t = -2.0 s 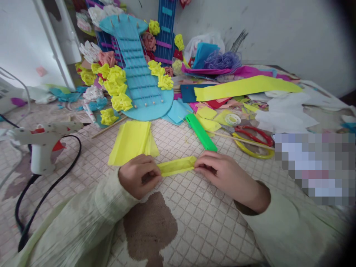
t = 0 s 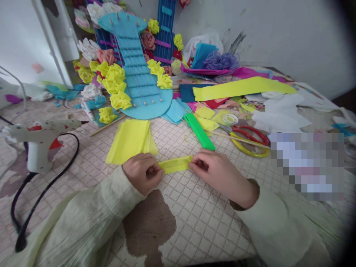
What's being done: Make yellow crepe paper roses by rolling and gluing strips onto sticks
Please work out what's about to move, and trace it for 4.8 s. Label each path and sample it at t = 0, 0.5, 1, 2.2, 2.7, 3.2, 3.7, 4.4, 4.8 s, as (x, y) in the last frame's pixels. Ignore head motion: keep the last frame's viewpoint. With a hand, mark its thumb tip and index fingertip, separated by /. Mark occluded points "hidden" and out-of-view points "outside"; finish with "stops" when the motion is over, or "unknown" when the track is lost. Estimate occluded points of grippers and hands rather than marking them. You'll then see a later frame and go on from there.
narrow folded yellow crepe paper strip: (175, 165) (175, 165) (173, 165) (174, 165) (175, 165) (175, 163) (177, 163) (177, 134) (190, 137)
left hand: (161, 168)/(156, 175) (163, 169)/(156, 175) (157, 170)/(148, 175) (157, 169)/(162, 164) (156, 170)/(168, 165) (161, 165)/(166, 162) (165, 167)/(169, 166) (177, 143)/(175, 143) (194, 145)/(191, 148)
right hand: (193, 164)/(195, 169) (193, 165)/(196, 169) (193, 164)/(196, 167) (202, 166)/(195, 173) (193, 168)/(183, 164) (187, 162)/(182, 159) (185, 166)/(181, 159) (181, 126)/(175, 130) (193, 125)/(193, 132)

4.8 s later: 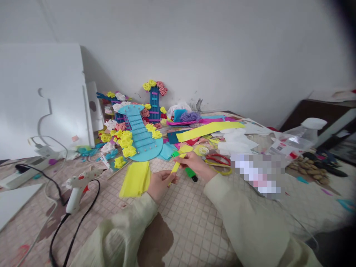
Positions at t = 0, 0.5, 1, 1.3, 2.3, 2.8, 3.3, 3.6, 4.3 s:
narrow folded yellow crepe paper strip: (175, 168) (176, 173) (176, 172) (180, 170) (191, 156) (183, 165) (179, 172) (174, 181) (168, 176)
green utility knife: (189, 171) (189, 171) (189, 171) (189, 171) (189, 171) (189, 171) (189, 171) (189, 171) (183, 164)
left hand: (177, 173)/(177, 175) (176, 179)/(176, 184) (175, 183)/(176, 190) (173, 181)/(173, 188) (188, 217)/(189, 238) (182, 208)/(186, 179) (167, 177)/(168, 174) (174, 178)/(176, 171) (168, 176)/(173, 170)
right hand: (175, 161)/(177, 165) (180, 163)/(181, 162) (180, 161)/(180, 160) (183, 158)/(183, 158) (198, 145)/(198, 145) (189, 154)/(189, 154) (184, 159)/(185, 158) (177, 166)/(177, 164) (183, 170)/(185, 166)

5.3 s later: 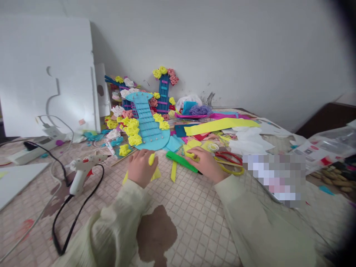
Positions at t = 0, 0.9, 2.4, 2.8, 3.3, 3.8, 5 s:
rectangular yellow crepe paper piece: (150, 160) (127, 152) (196, 139) (181, 154) (172, 156) (173, 159) (179, 180)
left hand: (156, 158)/(155, 154) (125, 155)/(124, 146) (163, 166)/(161, 171) (169, 171)/(158, 144) (165, 164)/(165, 163) (168, 166)/(165, 161) (185, 187)/(186, 174)
right hand: (187, 158)/(186, 154) (191, 154)/(187, 153) (211, 138)/(214, 139) (196, 148)/(197, 150) (197, 148)/(190, 140) (187, 158)/(186, 155) (183, 163)/(182, 155)

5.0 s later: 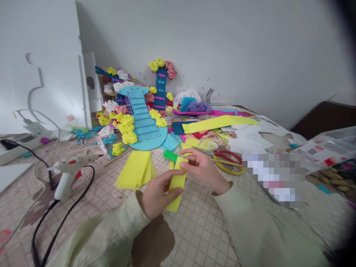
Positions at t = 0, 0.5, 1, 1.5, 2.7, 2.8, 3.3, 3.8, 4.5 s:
rectangular yellow crepe paper piece: (177, 183) (176, 183) (176, 183) (176, 182) (174, 179) (175, 179) (171, 175) (171, 175) (168, 173)
left hand: (183, 190)/(184, 176) (184, 189)/(182, 174) (184, 190)/(182, 172) (182, 190)/(181, 172) (178, 185)/(178, 165) (179, 185)/(178, 166) (176, 181)/(173, 161) (176, 180)/(172, 161) (174, 176)/(170, 159)
right hand: (182, 165)/(180, 155) (180, 163)/(179, 157) (180, 162)/(180, 156) (182, 159)/(182, 156) (180, 161)/(180, 164) (181, 160)/(181, 162) (176, 164)/(178, 174) (175, 168)/(176, 177) (173, 172)/(173, 181)

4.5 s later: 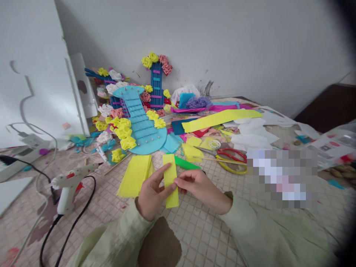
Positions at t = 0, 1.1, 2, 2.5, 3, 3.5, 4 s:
rectangular yellow crepe paper piece: (170, 180) (166, 178) (161, 175) (168, 175) (167, 176) (167, 177) (171, 182)
scissors with red and yellow handles: (225, 158) (225, 158) (225, 158) (223, 156) (222, 152) (218, 140) (189, 158)
left hand: (177, 184)/(171, 164) (169, 178)/(164, 162) (168, 178)/(163, 163) (171, 184)/(168, 167) (170, 181)/(168, 166) (171, 182)/(170, 165) (175, 189)/(175, 165)
right hand: (175, 180)/(176, 189) (173, 197)/(175, 199) (191, 180)/(190, 183) (220, 158)/(222, 158) (222, 156)/(222, 150) (206, 154)/(215, 140) (180, 167)/(183, 154)

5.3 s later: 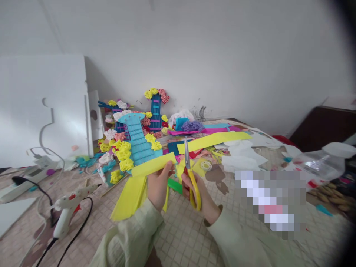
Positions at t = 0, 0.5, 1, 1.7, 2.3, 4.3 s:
scissors with red and yellow handles: (190, 174) (179, 185) (180, 188) stops
right hand: (182, 173)/(186, 181) (171, 188)/(174, 188) (168, 191)/(174, 194) stops

